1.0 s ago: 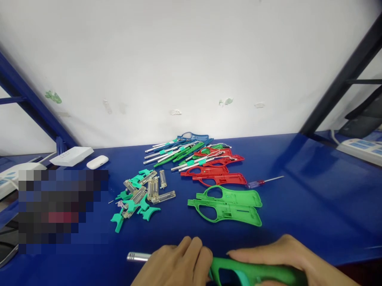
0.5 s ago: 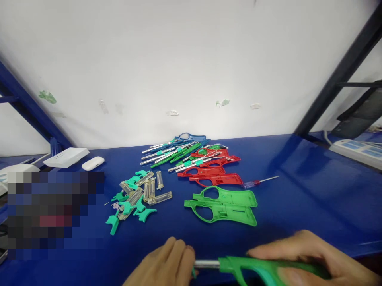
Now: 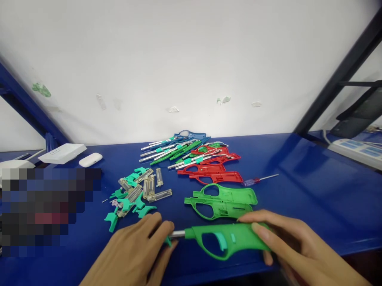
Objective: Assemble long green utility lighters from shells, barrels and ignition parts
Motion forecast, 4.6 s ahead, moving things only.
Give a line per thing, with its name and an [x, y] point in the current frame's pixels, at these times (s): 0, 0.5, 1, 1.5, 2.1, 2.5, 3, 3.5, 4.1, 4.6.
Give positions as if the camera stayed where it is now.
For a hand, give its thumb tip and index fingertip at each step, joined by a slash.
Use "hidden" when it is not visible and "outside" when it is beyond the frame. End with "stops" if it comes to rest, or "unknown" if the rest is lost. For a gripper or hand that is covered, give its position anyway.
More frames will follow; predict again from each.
green utility lighter body: [230, 239] [226, 241] [218, 234] [222, 239] [215, 242] [214, 240] stops
small purple and red handled screwdriver: [256, 181] [256, 181] [256, 181] [256, 181] [270, 190] [283, 200] [272, 204] [270, 195] [264, 215] [263, 213]
silver lighter barrel with teal collar: [177, 234] [174, 236] [168, 239] [127, 252] [116, 264] stops
left hand: [168, 239]/[173, 231] [160, 245]/[170, 231] [162, 241]/[176, 230] [193, 259]/[197, 236] [193, 254]/[193, 247] [190, 251]/[192, 245] [190, 250]/[193, 246] [191, 250]/[194, 243] [190, 249]/[194, 244] [191, 252]/[195, 246]
right hand: [253, 225]/[241, 216] [246, 240]/[241, 225] [243, 241]/[236, 237] [276, 194]/[266, 183] unknown

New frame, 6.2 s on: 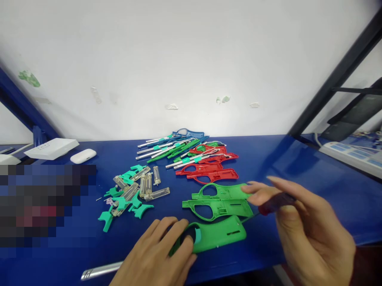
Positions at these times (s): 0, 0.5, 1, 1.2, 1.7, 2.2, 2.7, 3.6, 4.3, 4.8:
small purple and red handled screwdriver: [267, 208] [271, 208] [268, 205] [273, 220] [268, 200] [271, 196] [270, 195] [256, 197] [287, 193] [262, 219]
right hand: [275, 206]/[269, 184] [276, 205]/[286, 185] [273, 208]/[283, 187] [258, 215]/[301, 215] [260, 204]/[280, 183] [266, 197]/[277, 167] [258, 201]/[248, 189] [246, 202]/[247, 195] [270, 197]/[266, 180] [238, 223]/[238, 228]

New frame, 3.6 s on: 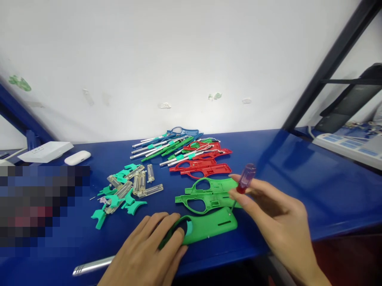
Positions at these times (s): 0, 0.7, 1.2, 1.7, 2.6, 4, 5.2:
green utility lighter body: [202, 226] [201, 226] [200, 227] [200, 227] [203, 228] [201, 230] [211, 236]
small purple and red handled screwdriver: [242, 187] [270, 181] [250, 209] [242, 205] [161, 168] [250, 174] [250, 174]
silver lighter barrel with teal collar: [100, 264] [100, 264] [98, 265] [96, 267] [101, 267] [96, 268] [96, 273]
left hand: [180, 242]/[186, 234] [180, 243]/[185, 235] [179, 246]/[185, 235] [178, 247]/[186, 237] [180, 242]/[186, 235] [177, 246]/[185, 235] [170, 259]/[187, 240]
right hand: [233, 192]/[234, 185] [255, 185]/[252, 170] [228, 214]/[230, 220] [225, 207]/[231, 220] [151, 179]/[158, 176] [238, 212]/[231, 201] [220, 237]/[218, 224]

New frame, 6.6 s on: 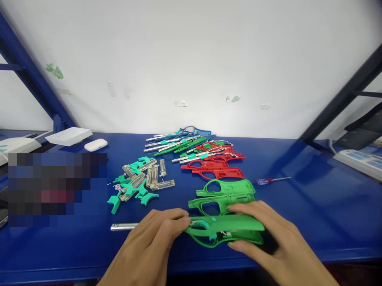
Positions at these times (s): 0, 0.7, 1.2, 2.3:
green lighter cover shell half: [227, 224] [228, 208] [211, 161] [211, 161]
clear fuel tank: hidden [240, 231] [240, 231] [231, 228]
silver lighter barrel with teal collar: [128, 226] [125, 230] [136, 228] [136, 228]
left hand: [162, 230]/[184, 223] [176, 224]/[181, 203] [195, 246]/[199, 234] [205, 230]/[212, 236]
right hand: [229, 237]/[229, 213] [257, 216]/[251, 216] [251, 215]/[249, 214] [246, 227]/[233, 222]

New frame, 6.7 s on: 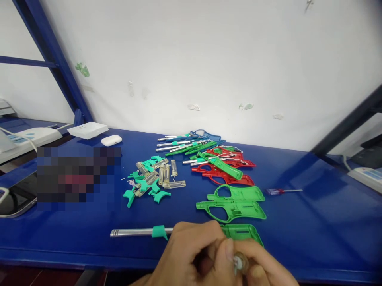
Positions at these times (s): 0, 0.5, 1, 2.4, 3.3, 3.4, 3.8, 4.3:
green utility lighter body: [239, 234] [239, 234] [239, 234] [228, 241] stops
silver lighter barrel with teal collar: [146, 232] [146, 232] [146, 232] [148, 227] [149, 222] [149, 223] [150, 220] [142, 212]
left hand: [232, 244]/[208, 269] [220, 238]/[206, 266] [177, 190]/[175, 203] [159, 234]/[182, 222] [148, 237]/[179, 234] [149, 239]/[177, 238] [146, 242]/[179, 236] [148, 231]/[187, 218]

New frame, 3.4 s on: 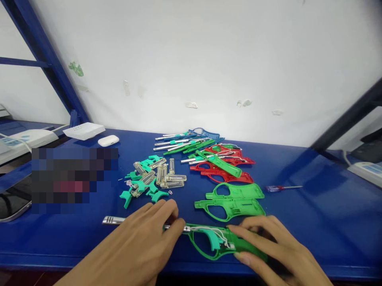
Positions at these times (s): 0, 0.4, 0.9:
silver lighter barrel with teal collar: [145, 224] [146, 222] [137, 214]
left hand: [146, 241]/[175, 238] [143, 244]/[177, 236] [144, 233]/[184, 218]

